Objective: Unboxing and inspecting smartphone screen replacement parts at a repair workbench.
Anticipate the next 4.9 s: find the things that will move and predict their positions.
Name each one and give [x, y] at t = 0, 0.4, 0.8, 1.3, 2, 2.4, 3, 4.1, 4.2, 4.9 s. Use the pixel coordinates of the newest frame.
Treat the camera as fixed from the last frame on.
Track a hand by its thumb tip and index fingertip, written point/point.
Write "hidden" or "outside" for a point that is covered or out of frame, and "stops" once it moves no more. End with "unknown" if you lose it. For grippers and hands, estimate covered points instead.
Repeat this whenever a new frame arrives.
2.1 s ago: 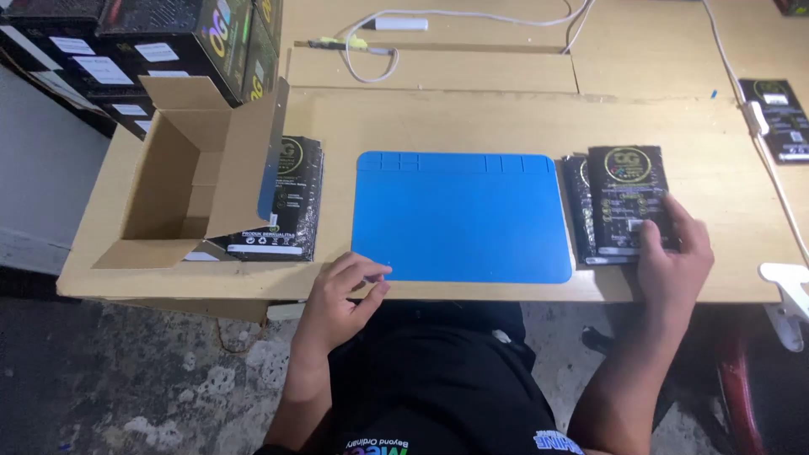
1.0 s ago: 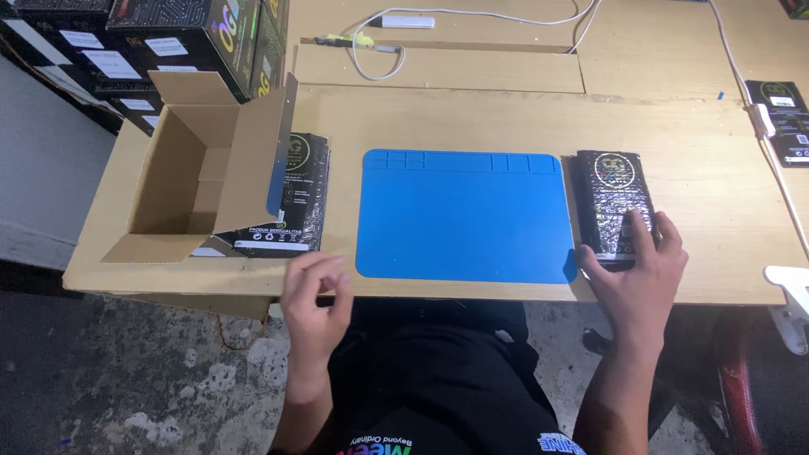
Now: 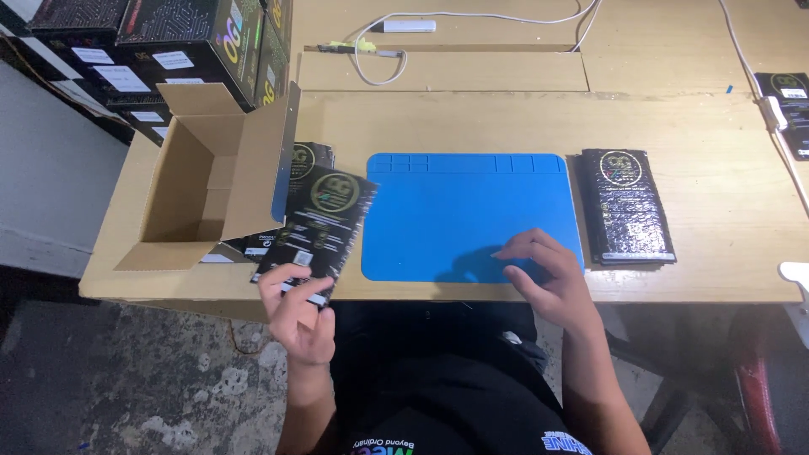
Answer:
black bubble pouch with gold logo: [316, 234] [432, 241] [445, 240] [451, 245] [458, 261] [435, 232] [425, 213] [439, 236] [438, 236] [434, 226]
black phone screen with printed protective film: hidden hidden hidden hidden hidden [514, 237] [550, 194] [542, 200] [542, 201] [539, 207]
left hand: [335, 303]/[333, 284] [387, 278]/[402, 275] [396, 266]/[408, 215] [432, 287]/[418, 216] [434, 283]/[431, 235] [416, 264]/[403, 204] [422, 255]/[385, 196] [401, 283]/[427, 252] [403, 279]/[426, 247] [407, 282]/[431, 237]
right hand: [507, 264]/[497, 259] [527, 255]/[522, 218] [506, 258]/[510, 256] [513, 249]/[510, 244] [491, 282]/[480, 278] [525, 246]/[514, 252] [582, 231]/[576, 219] [571, 241]/[568, 224] stops

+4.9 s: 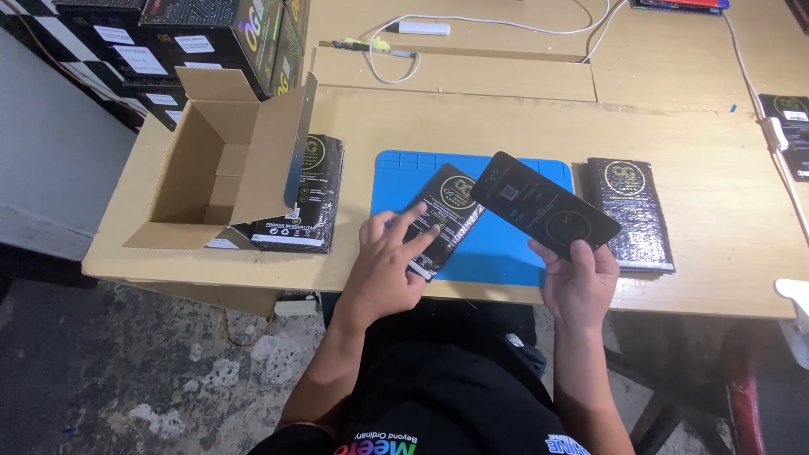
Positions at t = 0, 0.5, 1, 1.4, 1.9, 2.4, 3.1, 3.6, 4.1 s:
black phone screen with printed protective film: [545, 207] [539, 213] [534, 217] [489, 256] [479, 234] [481, 238] [466, 224] [460, 219] [457, 223]
left hand: [411, 275]/[437, 232] [438, 268]/[443, 240] [451, 283]/[445, 243] [437, 272]/[427, 266] [431, 267]/[427, 256] [431, 271]/[432, 239] [410, 249]/[399, 211] [399, 248]/[393, 212] [394, 251]/[387, 212]
right hand: [575, 243]/[573, 228] [574, 243]/[568, 231] [572, 244]/[565, 233] [534, 258]/[513, 259] [548, 243]/[547, 228] [548, 249]/[550, 243] [510, 270]/[512, 268] [514, 270]/[513, 271] [520, 265]/[517, 266]

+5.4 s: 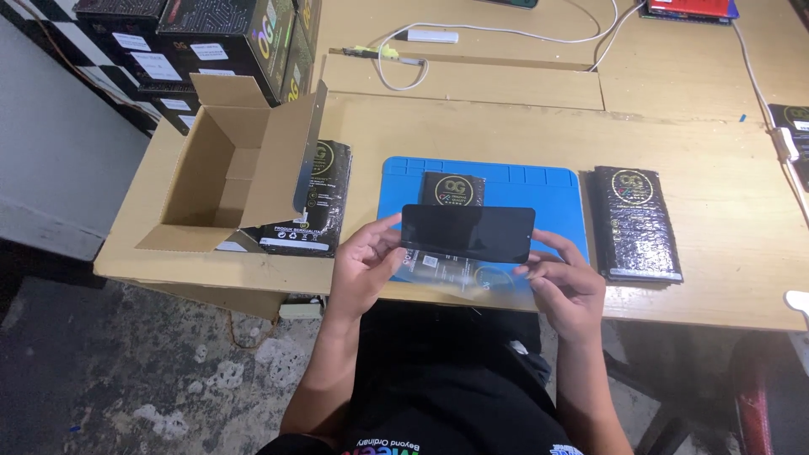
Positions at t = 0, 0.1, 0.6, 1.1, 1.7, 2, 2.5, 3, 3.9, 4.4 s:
black phone screen with printed protective film: [466, 234] [467, 233] [466, 234] [467, 233] [468, 236] [469, 238] [469, 243] [470, 243] [462, 262] [464, 267]
left hand: [399, 254]/[395, 218] [399, 254]/[396, 217] [402, 253]/[397, 217] [402, 254]/[397, 217] [401, 254]/[398, 216] [401, 254]/[398, 216] [401, 256]/[400, 218] [405, 258]/[403, 219] [400, 262]/[416, 247] [397, 254]/[415, 257]
right hand: [530, 279]/[525, 280] [532, 278]/[527, 278] [532, 276]/[528, 274] [535, 270]/[529, 269] [544, 264]/[538, 261] [546, 265]/[544, 256] [539, 263]/[532, 263] [540, 265]/[534, 263] [537, 275]/[528, 274] [539, 276]/[530, 277]

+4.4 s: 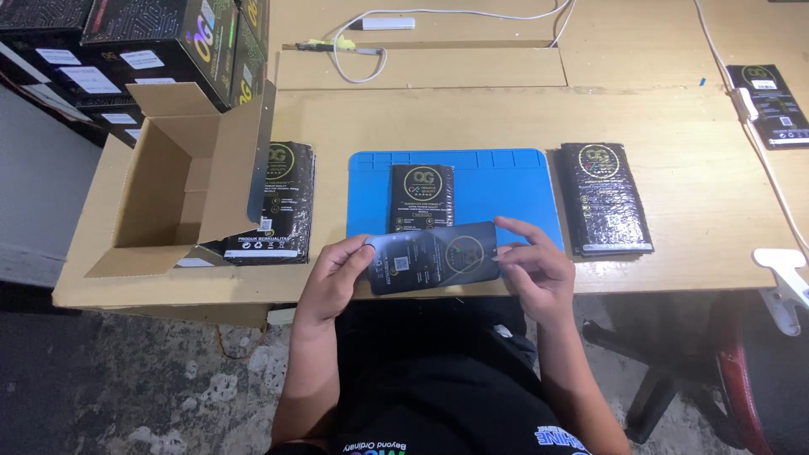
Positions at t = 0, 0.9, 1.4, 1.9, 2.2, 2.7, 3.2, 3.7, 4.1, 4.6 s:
left hand: [365, 251]/[384, 252] [369, 250]/[384, 268] [365, 249]/[385, 259] [374, 249]/[396, 256] [369, 250]/[389, 255] [365, 251]/[384, 256] [367, 250]/[385, 260] [369, 248]/[388, 257] [371, 249]/[389, 260] [375, 247]/[394, 264]

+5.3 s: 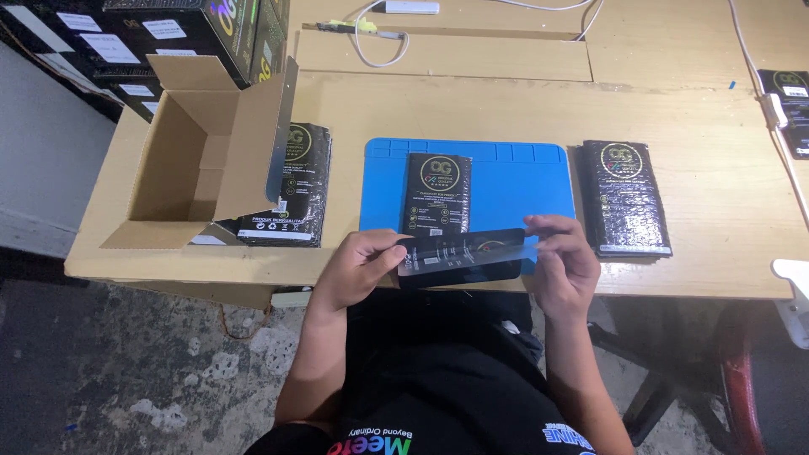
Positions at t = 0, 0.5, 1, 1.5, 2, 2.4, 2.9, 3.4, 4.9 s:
black phone screen with printed protective film: [460, 259] [462, 259] [458, 257] [453, 252] [422, 193] [413, 182] [416, 187] [424, 193] [459, 198]
left hand: [400, 247]/[413, 260] [399, 247]/[406, 265] [400, 244]/[417, 248] [394, 241]/[409, 247] [390, 232]/[398, 212] [389, 237]/[383, 214] [391, 242]/[386, 217] [392, 248]/[386, 224] [445, 257]/[439, 221]
right hand: [544, 247]/[537, 254] [549, 255]/[543, 263] [545, 258]/[538, 267] [540, 257]/[535, 266] [537, 243]/[524, 246] [458, 277]/[445, 237] [406, 290]/[393, 225] [479, 207]/[492, 150] [469, 230]/[453, 231]

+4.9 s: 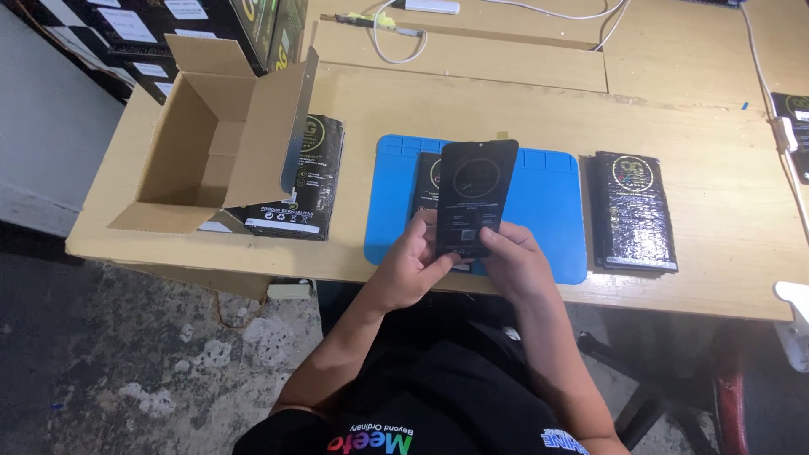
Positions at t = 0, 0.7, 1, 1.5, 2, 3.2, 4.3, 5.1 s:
black phone screen with printed protective film: [474, 200] [433, 179] [433, 193] [463, 199] [498, 221] [499, 219] [504, 228] [513, 235]
left hand: [456, 258]/[454, 222] [443, 242]/[429, 206] [447, 244]/[433, 211] [457, 260]/[453, 225] [464, 271]/[470, 240] [465, 271]/[470, 238] [474, 282]/[473, 246] [471, 279]/[479, 244]
right hand: [482, 232]/[466, 232] [457, 248]/[446, 228] [472, 236]/[449, 227] [492, 236]/[463, 213] [500, 234]/[486, 232] [511, 229]/[496, 217] [528, 227]/[520, 199] [566, 219]/[529, 200]

